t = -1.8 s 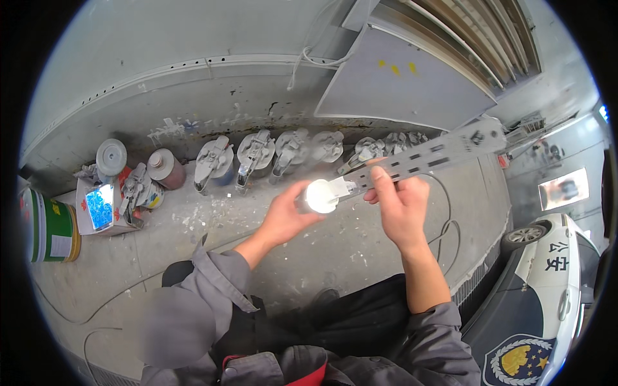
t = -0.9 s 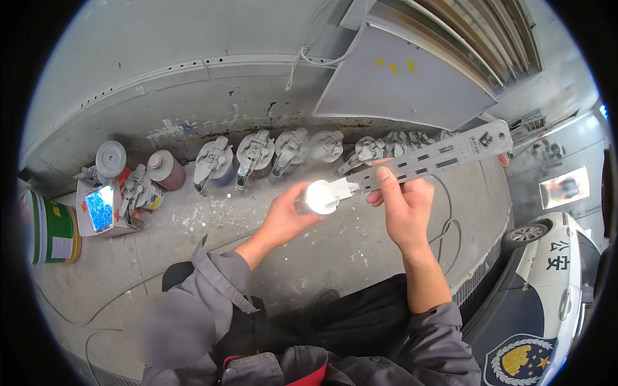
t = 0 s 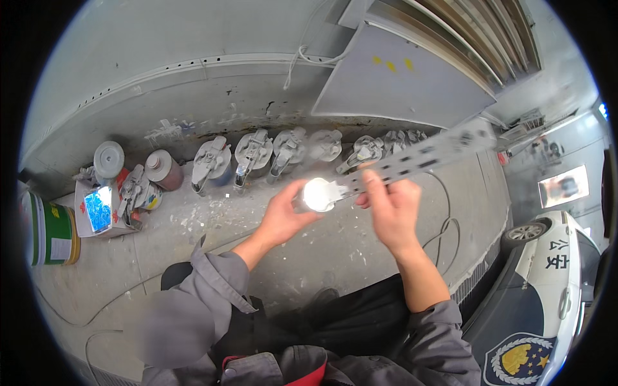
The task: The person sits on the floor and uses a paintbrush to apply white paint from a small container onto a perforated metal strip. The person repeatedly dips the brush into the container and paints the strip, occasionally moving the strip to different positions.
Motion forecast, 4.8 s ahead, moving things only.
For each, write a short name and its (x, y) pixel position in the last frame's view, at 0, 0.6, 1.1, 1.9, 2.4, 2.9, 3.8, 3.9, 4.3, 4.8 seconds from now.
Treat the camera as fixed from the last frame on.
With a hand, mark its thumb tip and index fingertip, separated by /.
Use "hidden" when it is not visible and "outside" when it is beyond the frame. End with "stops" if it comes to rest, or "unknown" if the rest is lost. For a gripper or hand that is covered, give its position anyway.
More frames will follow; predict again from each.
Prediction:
perforated metal mixing strip: (399, 165) (391, 166) (423, 178) (398, 166) (391, 167) (417, 173) (420, 188) (400, 174) (397, 157) (422, 173)
right hand: (369, 172)/(363, 172) (363, 171)/(358, 171) (414, 175)/(403, 166) (374, 168)/(367, 167) (358, 176)/(354, 173) (383, 175)/(375, 169) (376, 189)/(372, 177) (368, 180)/(362, 172) (378, 154)/(373, 165) (403, 169)/(393, 163)

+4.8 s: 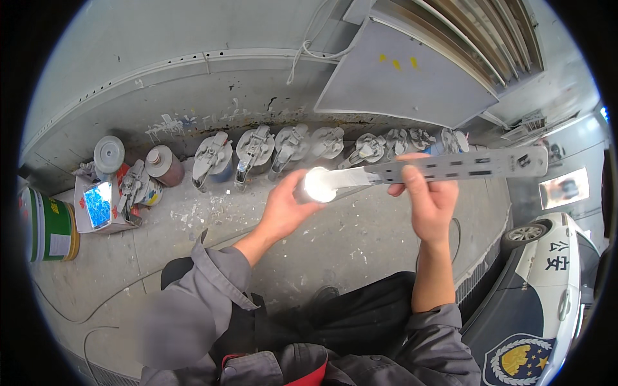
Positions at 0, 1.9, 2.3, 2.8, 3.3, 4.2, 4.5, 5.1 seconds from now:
small cup of white paint: (317, 186) (321, 187) (317, 186) (320, 187) (316, 183) (322, 185) (326, 184) (342, 198)
perforated metal mixing strip: (425, 170) (422, 172) (410, 163) (395, 158) (428, 168) (439, 182) (436, 171) (377, 194)
left hand: (322, 205)/(310, 172) (325, 206)/(313, 173) (324, 207)/(313, 174) (325, 207)/(313, 172) (322, 202)/(309, 170) (326, 205)/(315, 172) (332, 204)/(322, 168) (348, 218)/(341, 181)
right hand: (406, 165)/(396, 159) (388, 171)/(381, 166) (405, 156)/(394, 155) (366, 163)/(361, 163) (429, 162)/(415, 154) (432, 177)/(421, 169) (460, 165)/(446, 152) (394, 193)/(388, 187)

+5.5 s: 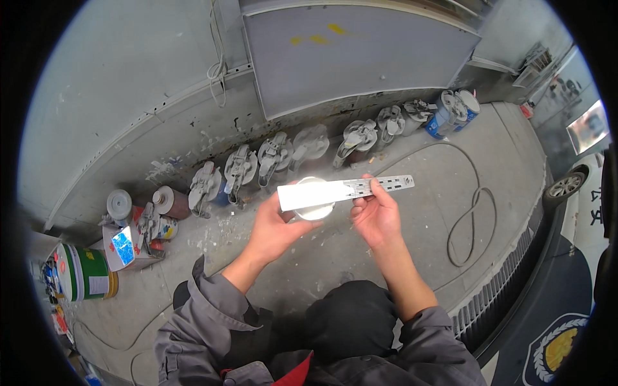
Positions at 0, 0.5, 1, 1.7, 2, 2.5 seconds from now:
perforated metal mixing strip: (353, 189) (375, 181) (392, 179) (381, 179) (358, 197) (367, 196)
right hand: (375, 181)/(364, 176) (397, 173)/(387, 169) (420, 169)/(411, 164) (419, 186)/(404, 183) (383, 206)/(380, 188) (394, 203)/(399, 185)

